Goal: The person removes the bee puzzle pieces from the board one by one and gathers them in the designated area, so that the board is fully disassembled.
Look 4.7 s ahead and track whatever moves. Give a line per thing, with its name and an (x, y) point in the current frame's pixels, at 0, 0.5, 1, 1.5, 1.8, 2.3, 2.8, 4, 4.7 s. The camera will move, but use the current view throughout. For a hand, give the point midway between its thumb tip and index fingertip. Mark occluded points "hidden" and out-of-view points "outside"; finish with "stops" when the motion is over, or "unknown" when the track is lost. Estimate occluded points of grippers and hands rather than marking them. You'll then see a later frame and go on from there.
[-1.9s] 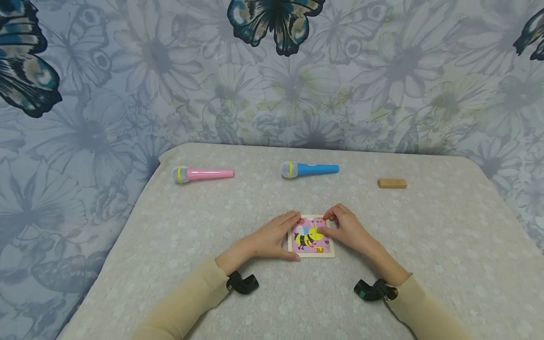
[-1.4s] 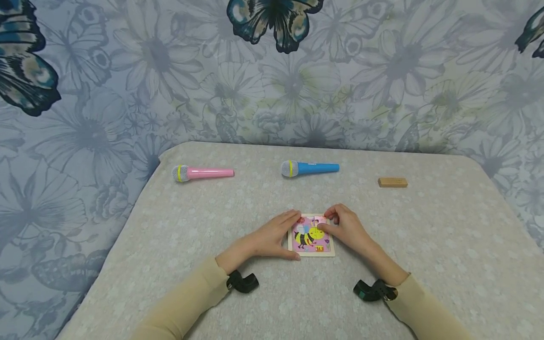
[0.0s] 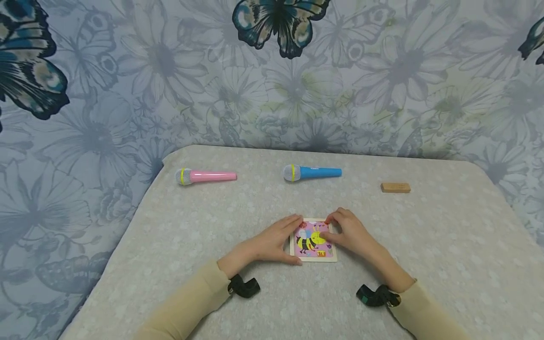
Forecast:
pink corner puzzle piece with bee antenna: (324, 228) (326, 225) (326, 223) (325, 224) (326, 225) (330, 219) (375, 201) (411, 219) (410, 219)
right hand: (317, 229) (318, 225) (317, 224) (319, 225) (319, 225) (326, 217) (370, 201) (405, 218) (369, 204)

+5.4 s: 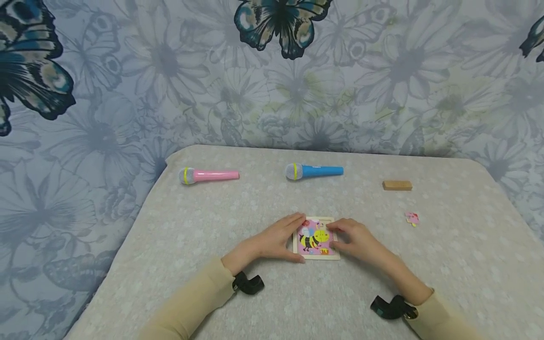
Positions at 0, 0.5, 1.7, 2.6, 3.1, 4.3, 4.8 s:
yellow bee face puzzle piece: (326, 236) (324, 237) (369, 223) (413, 237) stops
right hand: (322, 235) (318, 238) (363, 224) (407, 238) (388, 212) (321, 247) (320, 247)

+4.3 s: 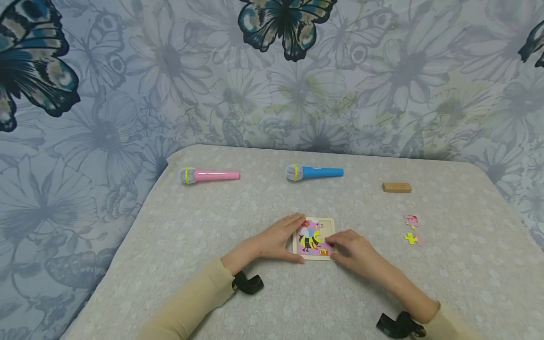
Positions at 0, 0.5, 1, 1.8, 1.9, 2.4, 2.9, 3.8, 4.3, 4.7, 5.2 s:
pink corner puzzle piece with orange mark: (326, 249) (326, 249) (330, 245) (418, 262) stops
pink edge puzzle piece with wing tip: (314, 226) (314, 226) (314, 226) (314, 226) (314, 226) (314, 226) (314, 226) (314, 224) (317, 222) (373, 206) (386, 214)
right hand: (321, 247) (320, 247) (322, 244) (407, 262) (408, 263) (398, 234) (316, 225) (308, 225) (312, 222) (366, 206) (380, 214)

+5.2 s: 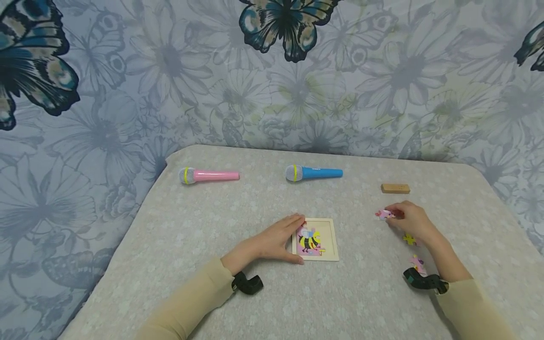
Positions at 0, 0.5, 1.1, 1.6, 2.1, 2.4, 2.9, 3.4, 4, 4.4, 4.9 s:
striped puzzle piece with blue wing: (314, 237) (314, 237) (314, 237) (314, 236) (315, 236) (323, 230) (384, 232) stops
right hand: (379, 215) (348, 211) (303, 236) (303, 237) (302, 237) (312, 230) (371, 231) (373, 231) (309, 248) (307, 251) (305, 251)

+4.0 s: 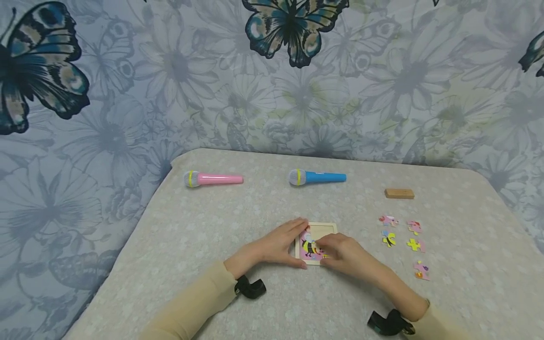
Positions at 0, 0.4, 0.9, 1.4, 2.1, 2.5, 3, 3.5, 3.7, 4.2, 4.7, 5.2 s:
pink puzzle piece with bee belly and legs: (316, 254) (316, 254) (317, 253) (316, 253) (350, 254) (386, 259) stops
pale pink corner puzzle piece with red spot: (307, 233) (307, 233) (307, 233) (307, 233) (307, 233) (307, 233) (307, 233) (307, 233) (307, 233) (306, 233) (318, 225) (365, 213)
right hand: (312, 252) (311, 255) (309, 255) (309, 254) (340, 253) (376, 258) (366, 244) (304, 235) (301, 235) (301, 232) (315, 225) (360, 214)

